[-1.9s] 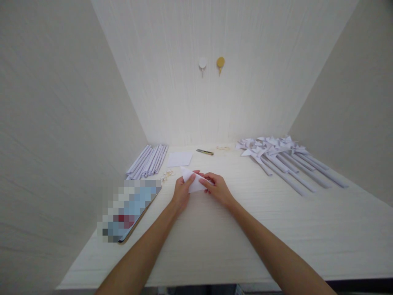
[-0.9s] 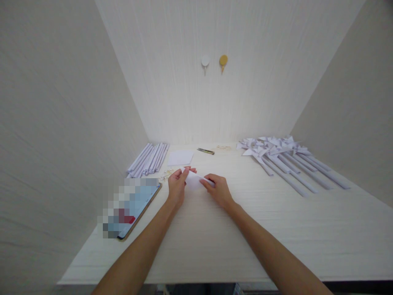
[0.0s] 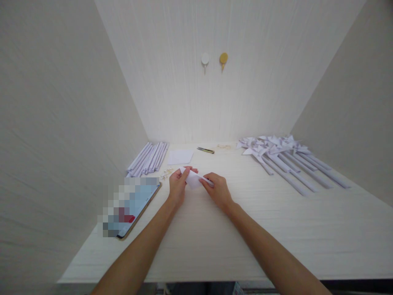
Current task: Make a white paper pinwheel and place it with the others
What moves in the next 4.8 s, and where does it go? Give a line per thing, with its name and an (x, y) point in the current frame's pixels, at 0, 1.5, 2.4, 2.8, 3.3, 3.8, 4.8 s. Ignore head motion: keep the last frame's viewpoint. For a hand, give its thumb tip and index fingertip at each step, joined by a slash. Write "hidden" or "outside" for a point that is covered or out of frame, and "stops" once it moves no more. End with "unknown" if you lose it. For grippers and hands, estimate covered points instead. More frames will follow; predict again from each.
white paper square: (194, 179) (197, 176) (197, 177) (197, 176) (199, 176) (198, 176) (206, 181)
left hand: (190, 167)/(191, 168) (179, 165)/(182, 165) (179, 166)/(182, 165) (179, 167)/(183, 165) (181, 166)/(184, 166) (181, 167)/(185, 167) (192, 170)/(192, 175)
right hand: (200, 180)/(200, 182) (211, 170)/(210, 164) (214, 168)/(211, 167) (213, 168)/(211, 168) (215, 167)/(215, 171) (215, 165)/(217, 173) (218, 165)/(219, 170)

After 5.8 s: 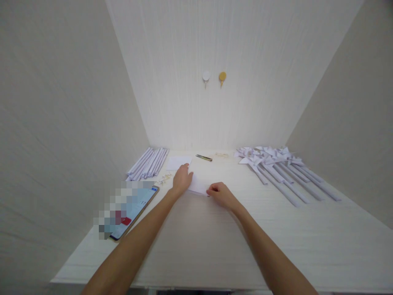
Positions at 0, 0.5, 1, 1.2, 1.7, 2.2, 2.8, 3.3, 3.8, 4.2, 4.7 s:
white paper square: (197, 187) (204, 192) (205, 190) (205, 189) (205, 191) (205, 193) (201, 193) (200, 193) (201, 199) stops
left hand: (191, 172)/(191, 168) (205, 185)/(202, 177) (209, 191)/(201, 177) (211, 192)/(201, 177) unknown
right hand: (208, 193)/(208, 198) (210, 195)/(209, 199) (213, 189)/(213, 194) (213, 190)/(212, 194) (213, 190)/(212, 194) (206, 197)/(208, 192) (203, 196)/(201, 194) (193, 197)/(198, 184) (190, 185)/(195, 181) (191, 189)/(196, 180) (188, 185)/(195, 178)

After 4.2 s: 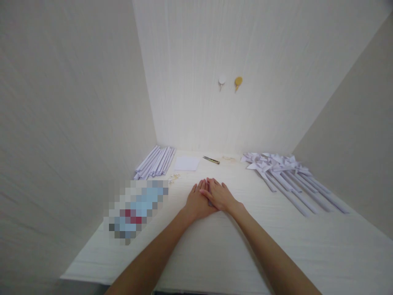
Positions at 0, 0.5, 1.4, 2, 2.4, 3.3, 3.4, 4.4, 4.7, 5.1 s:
white paper square: (210, 202) (210, 202) (211, 198) (212, 196) (212, 195) (211, 197) (212, 196) (210, 195) (208, 189) (207, 188)
left hand: (220, 207)/(210, 182) (222, 208)/(212, 181) (219, 207)/(208, 184) (220, 201)/(207, 184) (218, 199)/(208, 184) (217, 206)/(208, 185) (216, 206)/(208, 184) (222, 211)/(208, 182) (218, 206)/(207, 175) (209, 189)/(201, 174)
right hand: (201, 191)/(204, 182) (198, 186)/(204, 180) (210, 197)/(209, 184) (218, 222)/(216, 198) (219, 241)/(218, 207) (209, 209)/(211, 188) (206, 201)/(209, 181) (208, 187)/(209, 173) (205, 195)/(208, 175) (205, 197)/(209, 172)

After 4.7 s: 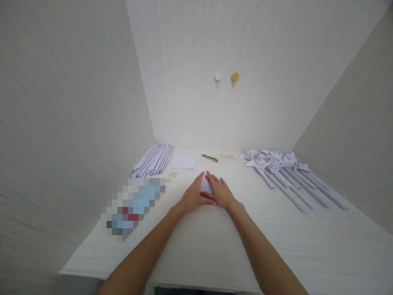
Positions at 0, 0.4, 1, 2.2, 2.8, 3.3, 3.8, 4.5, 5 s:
white paper square: (206, 187) (205, 185) (207, 178) (196, 164) (200, 167) (200, 168) stops
small thread snips: (209, 157) (209, 157) (209, 157) (209, 157) (222, 155) (227, 175) (216, 182) (213, 185) (212, 185)
left hand: (215, 203)/(205, 173) (206, 187)/(198, 172) (206, 181)/(198, 172) (198, 170)/(197, 170) (200, 172)/(199, 174) (203, 176)/(201, 175) (204, 175)/(202, 176) (206, 176)/(206, 174) (207, 176)/(206, 174)
right hand: (203, 193)/(206, 173) (202, 195)/(207, 170) (211, 180)/(214, 173) (210, 158)/(212, 158) (222, 156)/(219, 158) (225, 176)/(218, 176) (213, 183)/(211, 187) (212, 183)/(210, 193) (211, 183)/(211, 195)

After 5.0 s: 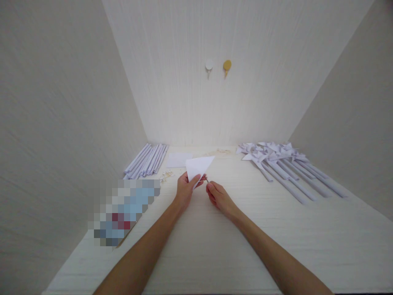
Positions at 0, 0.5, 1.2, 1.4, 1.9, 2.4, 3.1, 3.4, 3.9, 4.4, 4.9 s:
small thread snips: (208, 183) (208, 183) (208, 182) (208, 182) (209, 184) (209, 185) (209, 188) (209, 189) (209, 189) (209, 188) (220, 174)
left hand: (202, 174)/(201, 172) (202, 174)/(201, 172) (203, 175)/(201, 173) (202, 175)/(201, 173) (202, 177)/(201, 174) (202, 180)/(201, 176) (201, 183)/(201, 177) (201, 184)/(202, 178) (201, 184)/(202, 178) (201, 181)/(201, 178) (198, 175)/(197, 174)
right hand: (206, 182)/(208, 193) (207, 182)/(208, 193) (208, 182)/(210, 195) (208, 181)/(210, 195) (209, 184)/(212, 196) (209, 185)/(214, 197) (208, 187)/(215, 200) (209, 188)/(216, 200) (208, 188)/(217, 200) (209, 187)/(212, 200) (220, 174)/(215, 181)

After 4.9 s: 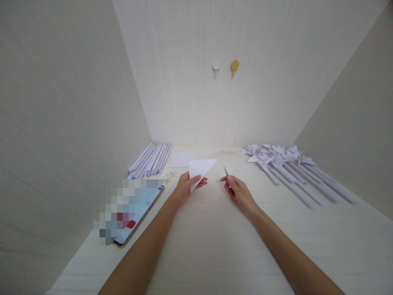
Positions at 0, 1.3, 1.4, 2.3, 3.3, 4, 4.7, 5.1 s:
white paper square: (199, 170) (197, 167) (198, 167) (197, 168) (222, 185) (220, 187) (216, 189) (217, 182)
small thread snips: (228, 176) (214, 155) (214, 155) (213, 155) (220, 156) stops
left hand: (204, 176)/(203, 175) (201, 171)/(201, 173) (201, 171)/(201, 173) (201, 172)/(201, 173) (220, 195)/(221, 183) (220, 186)/(222, 189) (213, 186)/(212, 180) (210, 183)/(206, 179)
right hand: (228, 176)/(222, 182) (213, 155)/(213, 155) (213, 156)/(213, 155) (214, 155)/(213, 154) (231, 174)/(227, 181) (229, 175)/(227, 178) (223, 179)/(221, 182) (227, 176)/(225, 177)

